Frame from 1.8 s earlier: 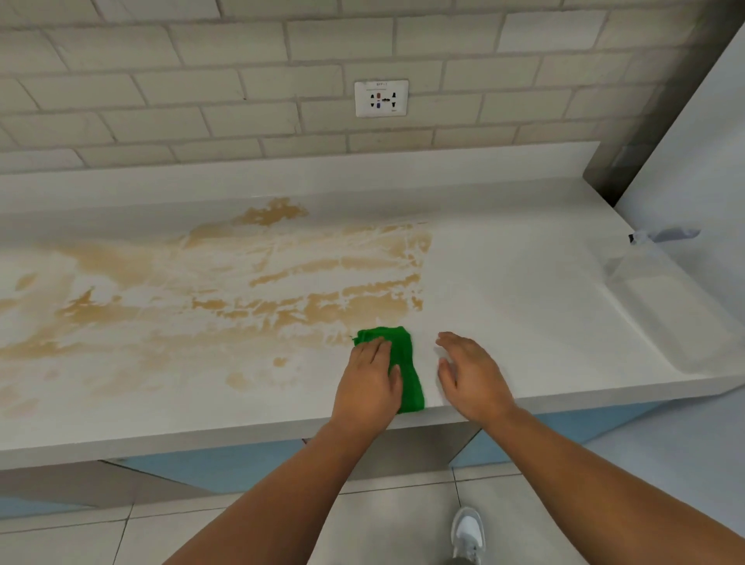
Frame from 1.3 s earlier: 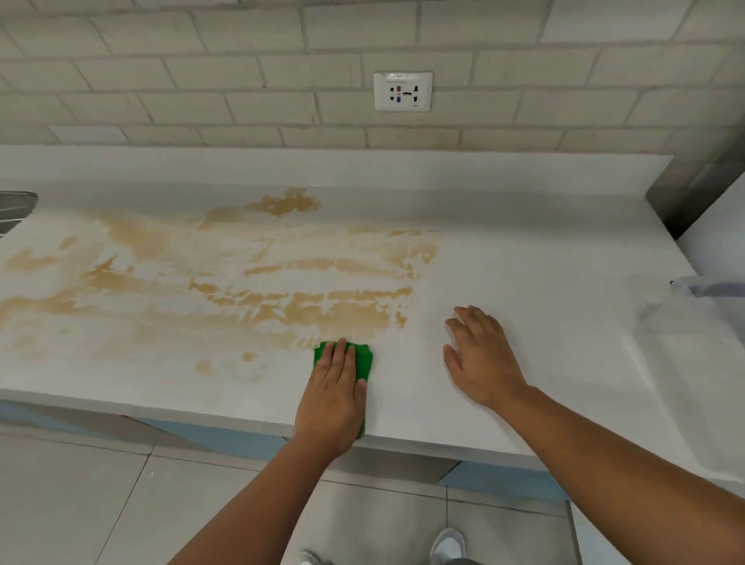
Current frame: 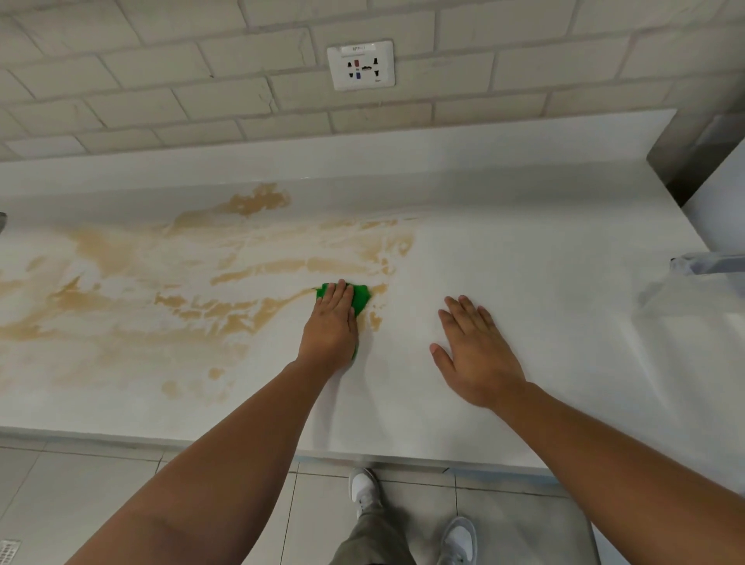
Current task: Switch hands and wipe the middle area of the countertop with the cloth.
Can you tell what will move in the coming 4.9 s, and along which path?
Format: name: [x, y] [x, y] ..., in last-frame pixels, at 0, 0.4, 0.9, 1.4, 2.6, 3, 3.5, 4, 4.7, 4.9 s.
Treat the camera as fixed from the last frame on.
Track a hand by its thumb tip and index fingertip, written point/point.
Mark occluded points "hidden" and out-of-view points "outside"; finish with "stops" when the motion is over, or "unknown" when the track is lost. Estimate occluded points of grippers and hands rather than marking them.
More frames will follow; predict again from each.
green cloth: [346, 305] [396, 328] [335, 354] [326, 296] [352, 367] [333, 325] [371, 385] [318, 357] [436, 313] [447, 350]
left hand: [348, 306]/[346, 282] [396, 336]/[404, 310] [341, 360]/[337, 328] [338, 295]/[327, 272] [348, 381]/[359, 346] [343, 331]/[335, 301] [372, 405]/[379, 364] [340, 369]/[331, 334] [461, 329]/[463, 297] [464, 374]/[478, 341]
right hand: [437, 342]/[444, 308] [446, 345]/[444, 309] [449, 344]/[445, 307] [471, 330]/[477, 299] [476, 336]/[478, 302] [477, 337]/[478, 301] [478, 337]/[478, 301] [492, 353]/[494, 317] [501, 355]/[505, 320] [505, 358]/[505, 321]

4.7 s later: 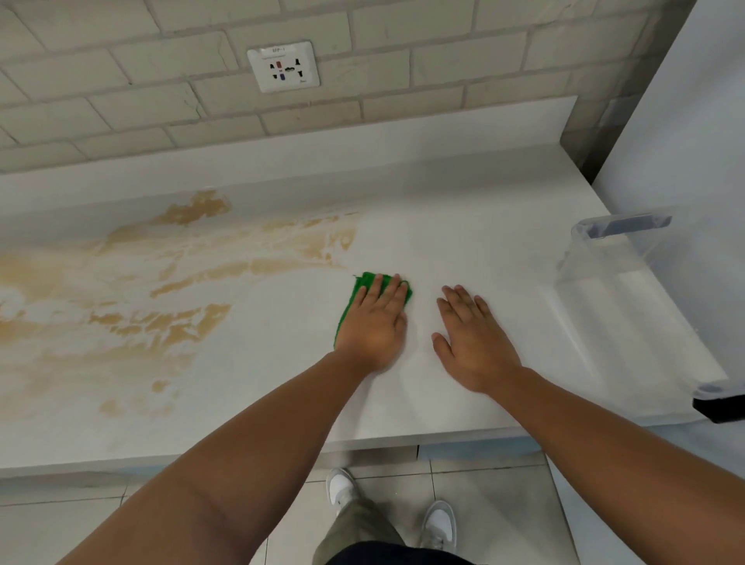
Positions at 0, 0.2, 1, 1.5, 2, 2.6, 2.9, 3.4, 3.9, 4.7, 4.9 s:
green cloth: [377, 299] [389, 332] [366, 297] [325, 334] [241, 278] [308, 241] [342, 255] [283, 265] [371, 258] [316, 264] [361, 276]
left hand: [401, 312]/[402, 282] [406, 353]/[417, 321] [380, 303]/[369, 273] [333, 344]/[331, 307] [251, 283]/[236, 261] [317, 248]/[314, 223] [343, 267]/[355, 241] [286, 270]/[287, 244] [376, 272]/[383, 244] [332, 268]/[323, 244] [374, 286]/[370, 257]
right hand: [438, 331]/[442, 299] [442, 333]/[442, 300] [442, 332]/[443, 300] [402, 300]/[406, 277] [389, 255]/[398, 234] [383, 252]/[401, 231] [388, 251]/[400, 231] [388, 253]/[399, 231] [414, 275]/[422, 252] [408, 284]/[421, 253] [407, 282]/[421, 251]

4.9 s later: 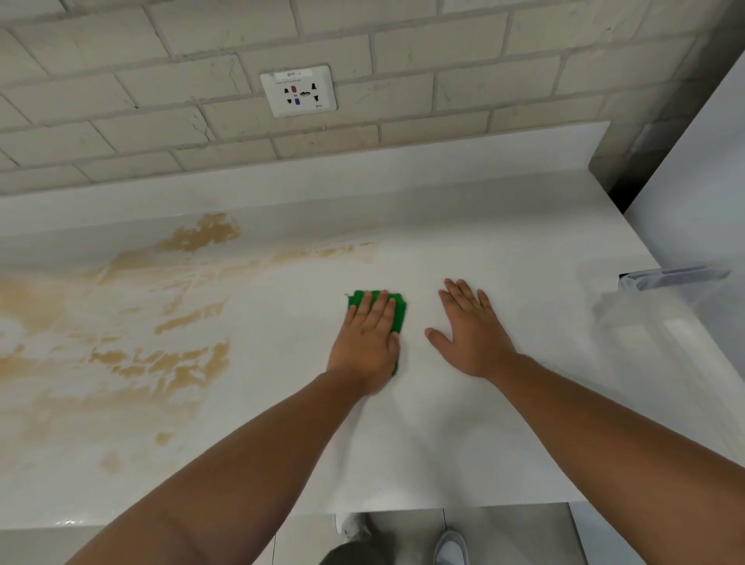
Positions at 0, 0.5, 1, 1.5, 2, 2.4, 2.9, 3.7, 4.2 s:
green cloth: [380, 318] [308, 342] [438, 405] [276, 419] [258, 340] [246, 284] [262, 248] [374, 214] [382, 261]
left hand: [394, 330]/[389, 296] [322, 348]/[311, 316] [444, 424]/[449, 378] [284, 432]/[280, 387] [274, 340]/[263, 314] [259, 285]/[246, 266] [271, 248]/[262, 231] [374, 214]/[387, 198] [371, 269]/[397, 256]
right hand: [430, 326]/[444, 289] [456, 370]/[465, 323] [479, 396]/[482, 345] [397, 405]/[406, 352] [359, 347]/[378, 308] [397, 268]/[414, 244] [414, 241]/[429, 220] stops

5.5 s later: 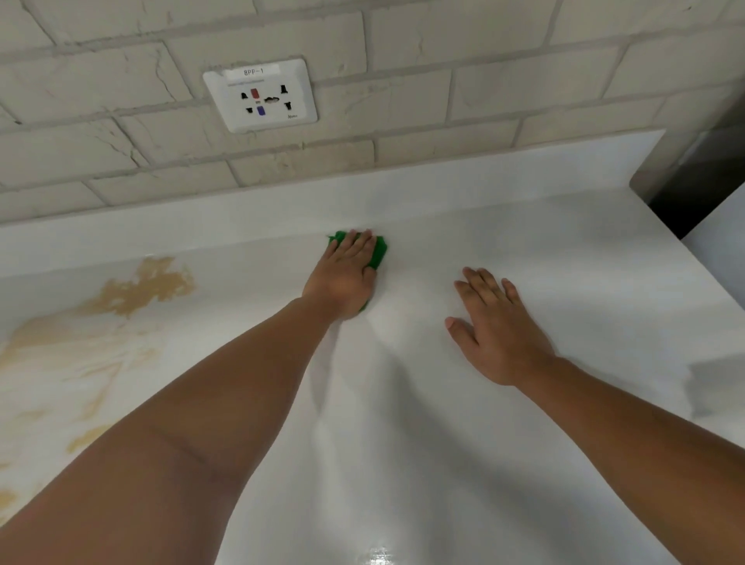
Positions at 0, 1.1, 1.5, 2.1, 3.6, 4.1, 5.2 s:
green cloth: [359, 257] [359, 432] [408, 360] [382, 560] [210, 297] [237, 266] [263, 273]
left hand: [369, 264]/[371, 236] [352, 460]/[373, 410] [420, 381]/[424, 333] outside/[402, 533] [218, 299]/[208, 272] [243, 265]/[235, 248] [270, 281]/[271, 252]
right hand: [452, 317]/[461, 282] [503, 402]/[490, 356] [547, 437]/[529, 384] [511, 476]/[499, 402] [385, 286]/[399, 269] [384, 282]/[398, 264] [385, 283]/[398, 261]

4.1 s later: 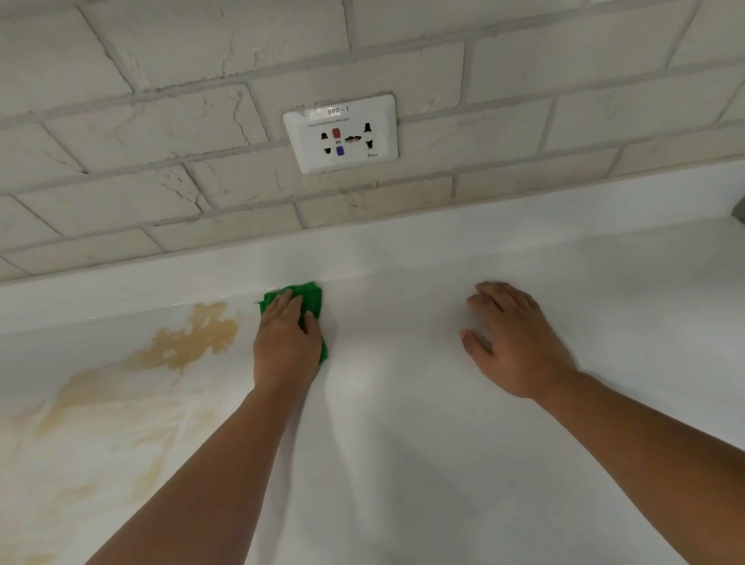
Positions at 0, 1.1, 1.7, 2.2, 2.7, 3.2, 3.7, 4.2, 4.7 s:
green cloth: [297, 313] [326, 321] [434, 303] [498, 466] outside outside outside outside outside
left hand: [304, 312]/[293, 292] [336, 331]/[332, 296] [442, 313]/[449, 282] [503, 499]/[520, 442] outside outside outside outside outside
right hand: [467, 332]/[476, 309] [470, 334]/[476, 306] [471, 326]/[481, 290] [604, 502]/[592, 439] outside outside outside outside outside

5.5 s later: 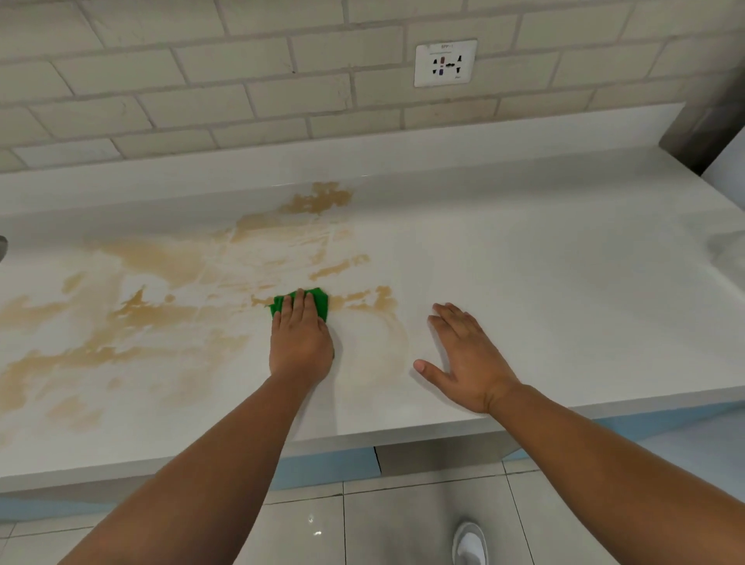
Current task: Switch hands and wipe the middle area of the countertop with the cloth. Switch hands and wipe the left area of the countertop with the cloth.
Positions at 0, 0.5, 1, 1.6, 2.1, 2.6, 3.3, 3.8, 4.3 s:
green cloth: [302, 315] [379, 283] [407, 345] [291, 359] [429, 327] [416, 317] [435, 327] [450, 306] [361, 261]
left hand: [314, 317]/[304, 291] [372, 282]/[390, 264] [393, 350]/[423, 339] [308, 363]/[297, 333] [442, 338]/[437, 306] [434, 317]/[417, 292] [342, 330]/[344, 309] [335, 328]/[341, 301] [333, 333]/[337, 308]
right hand: [418, 358]/[432, 313] [447, 336]/[452, 300] [448, 334]/[452, 302] [447, 336]/[452, 303] [467, 318]/[464, 293] [472, 317]/[465, 294] [417, 324]/[418, 297] [434, 308]/[445, 281] [349, 265]/[346, 240]

